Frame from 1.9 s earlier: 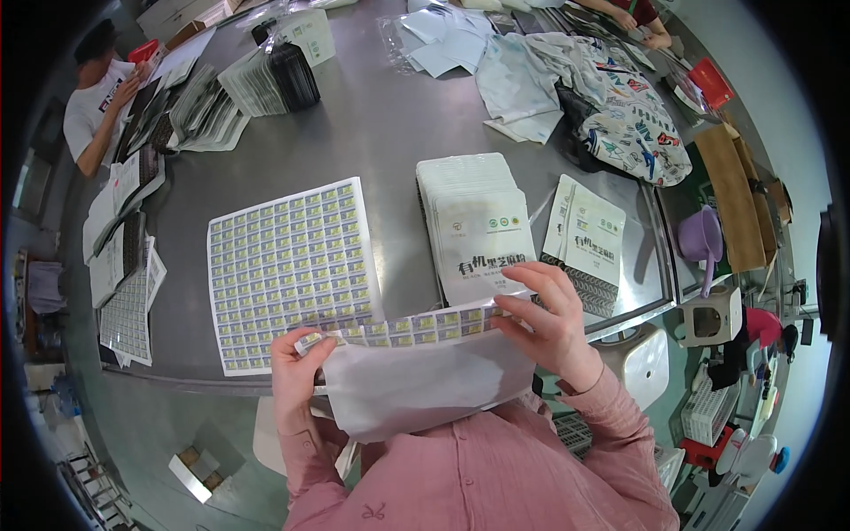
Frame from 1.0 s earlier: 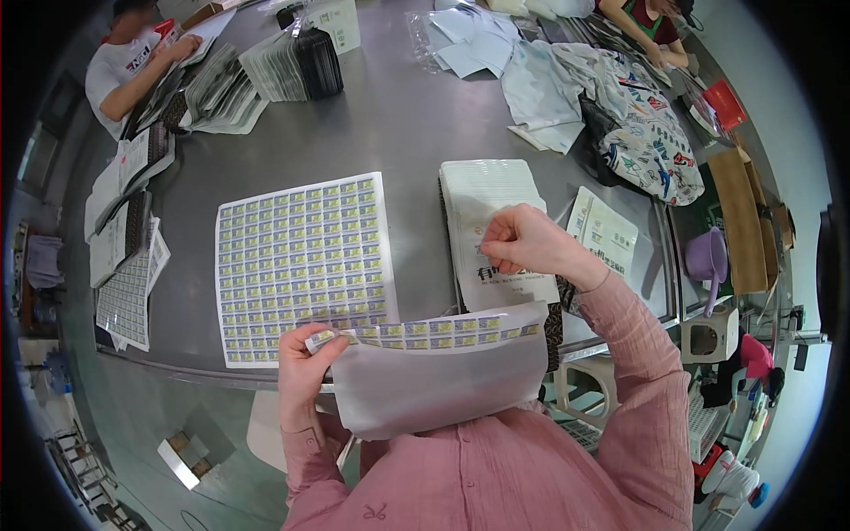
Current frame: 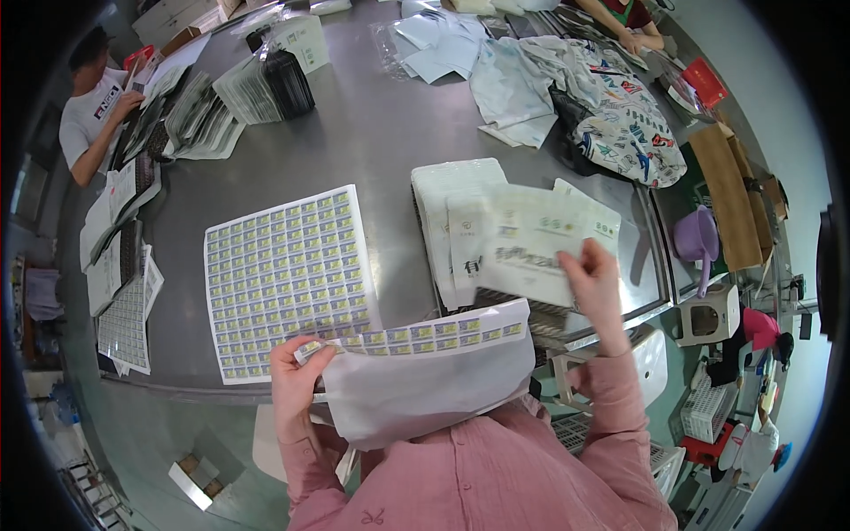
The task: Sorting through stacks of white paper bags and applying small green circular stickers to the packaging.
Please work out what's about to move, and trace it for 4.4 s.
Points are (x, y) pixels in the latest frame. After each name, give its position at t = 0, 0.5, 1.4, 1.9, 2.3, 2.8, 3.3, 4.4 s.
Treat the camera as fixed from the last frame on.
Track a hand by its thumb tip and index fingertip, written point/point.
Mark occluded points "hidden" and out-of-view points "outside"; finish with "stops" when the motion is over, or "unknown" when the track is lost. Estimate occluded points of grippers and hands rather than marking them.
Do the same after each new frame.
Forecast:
white printed bag with dark base: (534, 258) (586, 252) (586, 252) (586, 252) (586, 252) (586, 252) (586, 252) hidden
white printed bag with dark base: (467, 255) (467, 255) (467, 255) (467, 255) (467, 255) (467, 255) (524, 269) (584, 252)
small green label sticker: (506, 231) (574, 228) (574, 228) (574, 228) hidden hidden hidden hidden
small green label sticker: hidden (469, 327) (467, 322) (469, 320) (476, 248) (467, 244) (494, 244) (566, 236)
right hand: (563, 255)/(571, 261) (480, 337)/(480, 315) (487, 324)/(490, 309) (487, 326)/(487, 317) (489, 247)/(492, 250) (474, 240)/(480, 245) (514, 263)/(556, 217) (472, 331)/(470, 314)

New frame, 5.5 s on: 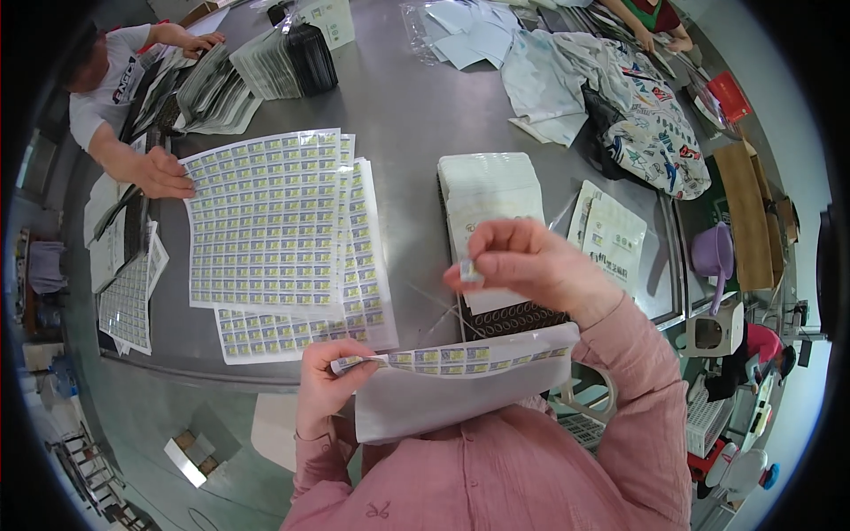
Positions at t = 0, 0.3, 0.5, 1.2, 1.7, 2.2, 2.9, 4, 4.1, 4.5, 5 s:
partly used sticker sheet: (458, 388) (459, 397) (458, 395) (460, 394) (454, 394) (457, 392) (446, 386) (442, 379) (443, 378) (454, 377) (453, 376)
white printed bag with dark base: (501, 262) (501, 262) (501, 262) (501, 262) (498, 266) (527, 267) (613, 253) stops
small green label sticker: (469, 271) (454, 312) (483, 249) (469, 250) (480, 251) (501, 248) (596, 231) (596, 231) (596, 231) hidden hidden
small green label sticker: hidden hidden hidden hidden hidden hidden hidden (468, 336) (470, 335) (492, 251) (475, 241)
left hand: (371, 362)/(370, 354) (373, 374)/(373, 367) (372, 376)/(372, 368) (379, 372)/(377, 364) (375, 371)/(374, 363) (374, 362)/(374, 355) (371, 352)/(370, 343) (370, 345)/(367, 334) stops
right hand: (477, 262)/(469, 262) (464, 303)/(455, 303) (490, 244)/(494, 248) (476, 248)/(482, 253) (493, 261)/(522, 224) (546, 270)/(572, 254) (509, 348)/(520, 315) (488, 345)/(486, 333) (491, 347)/(487, 336) (508, 249)/(509, 251) (483, 241)/(489, 244)

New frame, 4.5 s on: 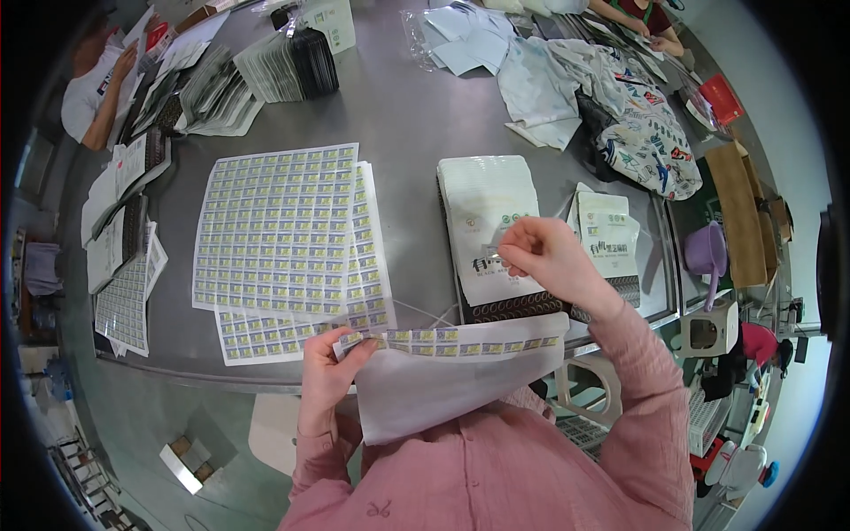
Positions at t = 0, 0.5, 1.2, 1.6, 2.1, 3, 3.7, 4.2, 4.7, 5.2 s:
white printed bag with dark base: (498, 258) (498, 258) (514, 255) (605, 252) (605, 252) (605, 252) (605, 252) hidden hidden hidden
white printed bag with dark base: hidden hidden hidden (505, 255) (505, 255) (505, 255) (526, 255) (602, 255) stops
small green label sticker: (490, 251) (473, 242) (485, 243) (589, 226) (589, 226) hidden hidden hidden hidden hidden
small green label sticker: hidden hidden hidden hidden (443, 330) (475, 237) (494, 241) (580, 235) (580, 235) hidden
small green label sticker: hidden hidden hidden hidden hidden hidden hidden (424, 333) (484, 284) (477, 233)
right hand: (505, 249)/(507, 251) (481, 241)/(486, 245) (535, 254)/(562, 241) (597, 261)/(616, 231) (465, 339)/(463, 320) (483, 236)/(489, 241) (546, 258)/(565, 247) (463, 337)/(468, 304) (491, 281)/(493, 276) (486, 231)/(493, 238)

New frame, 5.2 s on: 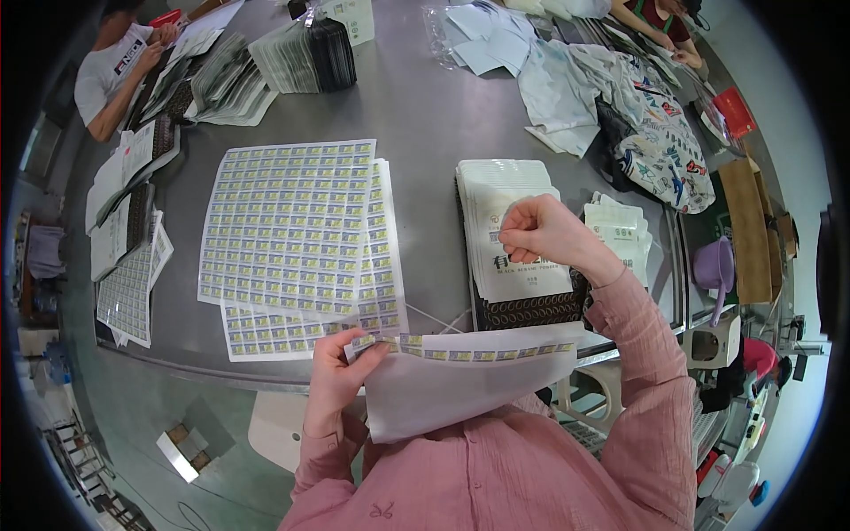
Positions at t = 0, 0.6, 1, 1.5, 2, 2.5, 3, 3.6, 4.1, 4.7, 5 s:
white printed bag with dark base: (521, 259) (530, 260) (598, 257) (621, 265) (621, 265) (621, 265) (621, 265) hidden hidden hidden hidden
white printed bag with dark base: hidden hidden (522, 260) (522, 260) (522, 260) (522, 260) (532, 260) (619, 266) stops
small green label sticker: (495, 238) (507, 239) (578, 228) (606, 252) hidden hidden hidden hidden hidden hidden hidden
small green label sticker: hidden hidden hidden (411, 341) (507, 235) (496, 232) (514, 237) (597, 255) hidden hidden hidden
small green label sticker: hidden hidden hidden hidden hidden hidden hidden hidden (450, 302) (488, 235) (486, 232)
left hand: (381, 345)/(382, 336) (381, 346)/(379, 333) (379, 344)/(380, 334) (384, 344)/(392, 330) (384, 346)/(385, 334) (383, 347)/(384, 338) (381, 349)/(375, 335) (377, 334)/(387, 339) (379, 336)/(382, 356) (381, 338)/(387, 351) (381, 338)/(388, 348)
right hand: (503, 236)/(509, 243) (541, 266)/(576, 233) (627, 260)/(635, 245) (429, 346)/(430, 330) (517, 233)/(520, 239) (496, 231)/(507, 238) (543, 260)/(578, 240) (502, 319)/(510, 287) (464, 311)/(469, 309) (495, 233)/(500, 239) (488, 235)/(509, 231)

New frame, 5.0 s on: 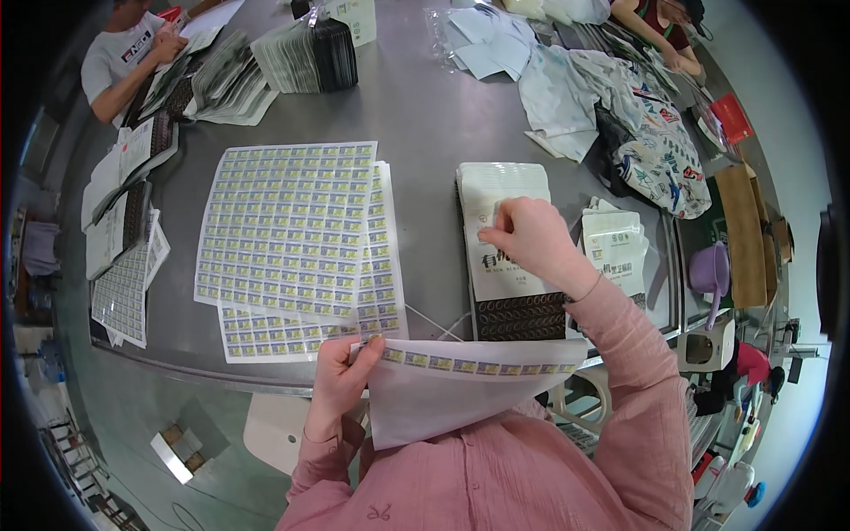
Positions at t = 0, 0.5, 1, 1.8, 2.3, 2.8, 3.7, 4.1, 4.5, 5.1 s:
partly used sticker sheet: (465, 388) (457, 392) (456, 388) (452, 391) (454, 395) (465, 393) (465, 390) (456, 388) (452, 383) (471, 406)
white printed bag with dark base: (513, 259) (511, 260) (522, 252) (620, 273) (620, 273) (620, 273) (620, 273) hidden hidden hidden
white printed bag with dark base: hidden hidden hidden (531, 260) (531, 260) (531, 260) (539, 257) (581, 261) (622, 278) (622, 278)
small green label sticker: hidden hidden hidden hidden (392, 319) (505, 228) (512, 231) (553, 233) (612, 265) (612, 265)
left hand: (379, 343)/(386, 353) (372, 351)/(377, 336) (373, 351)/(376, 345) (388, 347)/(393, 337) (395, 352)/(399, 347) (388, 350)/(390, 348) (384, 351)/(388, 348) (374, 348)/(378, 345) (357, 340)/(362, 339) (464, 362)/(473, 325)
right hand: (485, 241)/(506, 236) (534, 273)/(561, 257) (534, 264)/(566, 242) (494, 316)/(499, 279) (409, 315)/(406, 311) (510, 226)/(514, 232) (545, 249)/(583, 224) (607, 252)/(607, 258) (558, 346)/(575, 289) (521, 357)/(526, 354)

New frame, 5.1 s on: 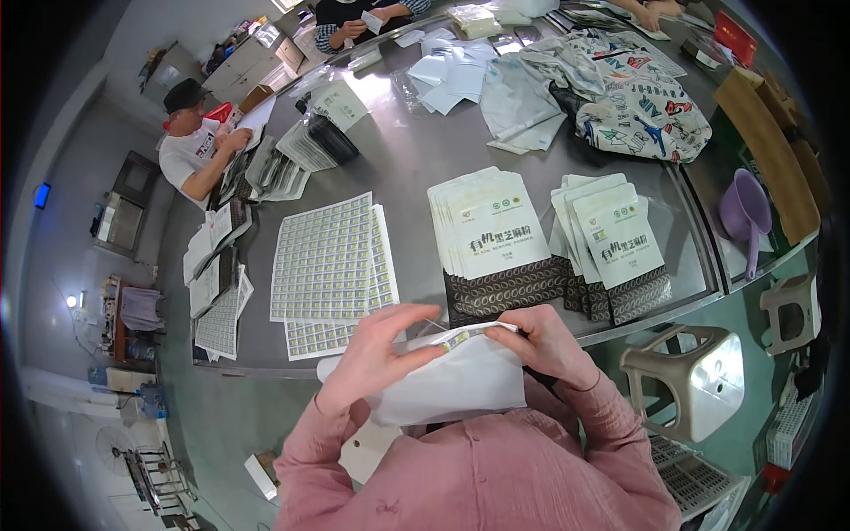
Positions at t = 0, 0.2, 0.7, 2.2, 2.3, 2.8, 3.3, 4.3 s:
partly used sticker sheet: (438, 377) (443, 372) (446, 367) (445, 357) (447, 361) (444, 361) (446, 361) (439, 354)
white printed bag with dark base: (499, 246) (499, 246) (499, 246) (499, 246) (499, 246) (499, 246) (507, 247) (595, 238)
small green label sticker: hidden hidden (521, 318) (486, 242) (473, 230) (470, 228) (477, 229) (580, 224)
left hand: (427, 337)/(426, 305) (445, 340)/(444, 332) (446, 331)/(447, 325) (455, 325)/(454, 321) (462, 327)/(460, 324) (464, 328)/(460, 328) (462, 329)/(463, 329) (458, 322)/(460, 318)
right hand: (490, 335)/(503, 335) (500, 333)/(509, 324) (519, 322)/(526, 331) (506, 232)/(508, 237) (490, 227)/(496, 229) (485, 227)/(493, 229) (528, 252)/(554, 220) (514, 330)/(510, 318)

